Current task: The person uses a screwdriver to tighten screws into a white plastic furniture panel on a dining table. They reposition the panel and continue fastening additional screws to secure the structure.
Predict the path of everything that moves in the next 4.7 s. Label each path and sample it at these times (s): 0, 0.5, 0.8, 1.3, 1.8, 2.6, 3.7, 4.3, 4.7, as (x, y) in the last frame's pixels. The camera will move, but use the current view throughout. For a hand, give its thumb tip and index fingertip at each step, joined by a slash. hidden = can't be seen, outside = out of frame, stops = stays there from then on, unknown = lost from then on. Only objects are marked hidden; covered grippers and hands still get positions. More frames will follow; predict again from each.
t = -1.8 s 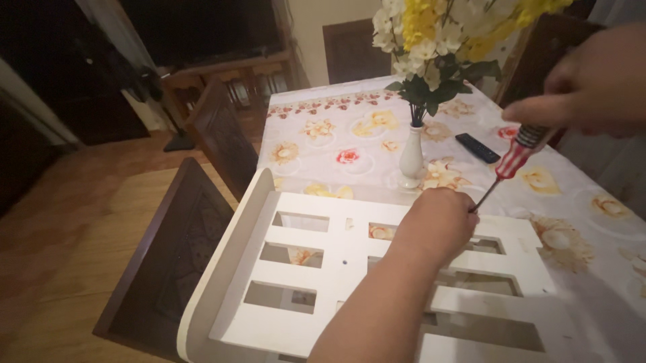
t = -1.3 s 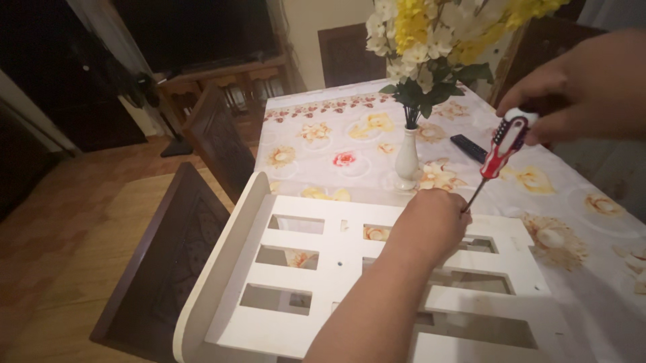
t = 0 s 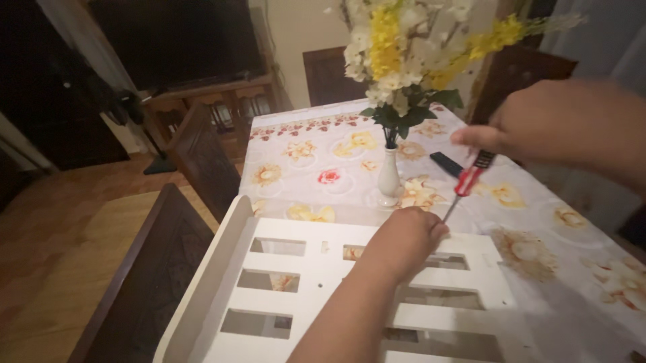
screwdriver with stars-and-stripes handle: (467, 182) (460, 183) (459, 180) (469, 183) (476, 179) (566, 242) (553, 241) (555, 241) (568, 248)
left hand: (447, 229)/(439, 235) (446, 230)/(439, 236) (447, 231)/(442, 234) (449, 228)/(444, 226) (450, 237)/(446, 229) (510, 287)/(521, 277) (524, 293)/(521, 286) (527, 288)/(523, 282) (535, 294)/(528, 286)
right hand: (472, 142)/(535, 156) (454, 151)/(501, 146) (457, 162)/(474, 118) (465, 155)/(521, 153) (460, 159)/(485, 154) (559, 209)/(577, 210) (562, 192)/(560, 187) (574, 180)/(548, 184) (635, 138)/(607, 184)

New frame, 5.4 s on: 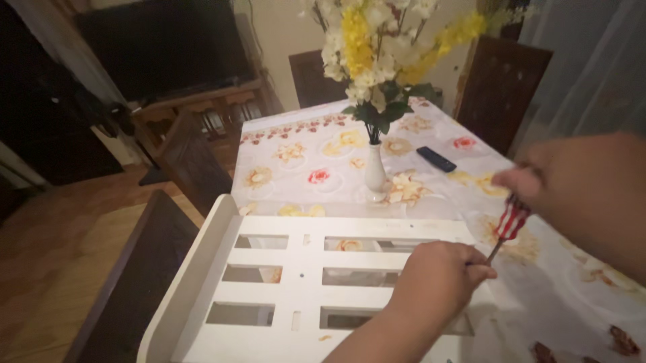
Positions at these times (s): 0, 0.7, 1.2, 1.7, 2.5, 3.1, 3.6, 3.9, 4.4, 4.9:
screwdriver with stars-and-stripes handle: (511, 224) (510, 218) (504, 218) (514, 223) (518, 233) (537, 232) (511, 226) (509, 231) (503, 234) (502, 230)
left hand: (495, 275)/(486, 269) (493, 273)/(483, 269) (491, 273)/(485, 268) (492, 277)/(482, 272) (488, 285)/(483, 279) (489, 282)/(484, 275) (470, 274)/(480, 271) (460, 274)/(479, 260) (445, 214)/(444, 214) (466, 301)/(473, 274)
right hand: (498, 186)/(529, 186) (508, 189)/(550, 188) (547, 199)/(516, 195) (534, 209)/(513, 194) (532, 226)/(486, 199) (525, 194)/(533, 175) (556, 203)/(484, 198) (562, 212)/(477, 206) (548, 222)/(467, 213) (528, 219)/(471, 197)

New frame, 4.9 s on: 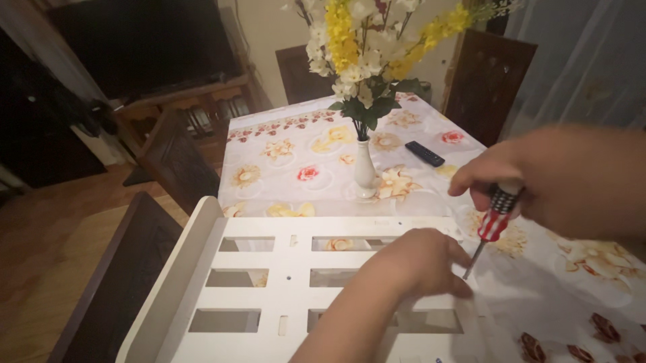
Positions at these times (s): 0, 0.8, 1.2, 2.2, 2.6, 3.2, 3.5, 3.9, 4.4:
screwdriver with stars-and-stripes handle: (493, 226) (501, 215) (504, 215) (503, 222) (505, 223) (501, 227) (510, 223) (502, 219) (512, 226)
left hand: (457, 297)/(463, 269) (477, 281)/(464, 278) (477, 280)/(466, 276) (483, 278)/(472, 272) (480, 280)/(474, 275) (479, 281)/(472, 277) (477, 281)/(472, 276) (478, 280)/(471, 275) (489, 279)/(474, 277)
right hand: (519, 215)/(462, 192) (531, 198)/(515, 169) (506, 174)/(556, 192) (496, 194)/(558, 211) (517, 211)/(513, 175) (519, 222)/(487, 180) (519, 200)/(541, 188) (521, 215)/(480, 165) (487, 189)/(553, 196)

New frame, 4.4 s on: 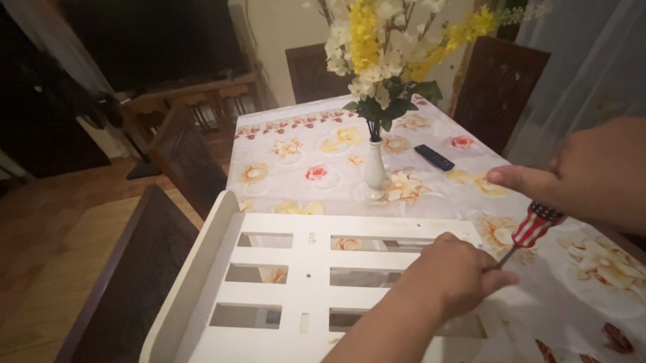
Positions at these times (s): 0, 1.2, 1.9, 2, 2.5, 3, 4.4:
screwdriver with stars-and-stripes handle: (529, 231) (523, 226) (520, 227) (518, 225) (522, 223) (525, 225) (509, 284)
left hand: (506, 283)/(489, 281) (500, 279)/(487, 282) (496, 280)/(489, 279) (494, 280)/(489, 280) (492, 282)/(491, 280) (489, 282)/(490, 279) (472, 334)/(481, 322)
right hand: (505, 193)/(571, 201) (526, 205)/(540, 187) (542, 218)/(542, 186) (527, 211)/(550, 191) (513, 213)/(522, 177) (506, 212)/(526, 197) (528, 242)/(522, 231)

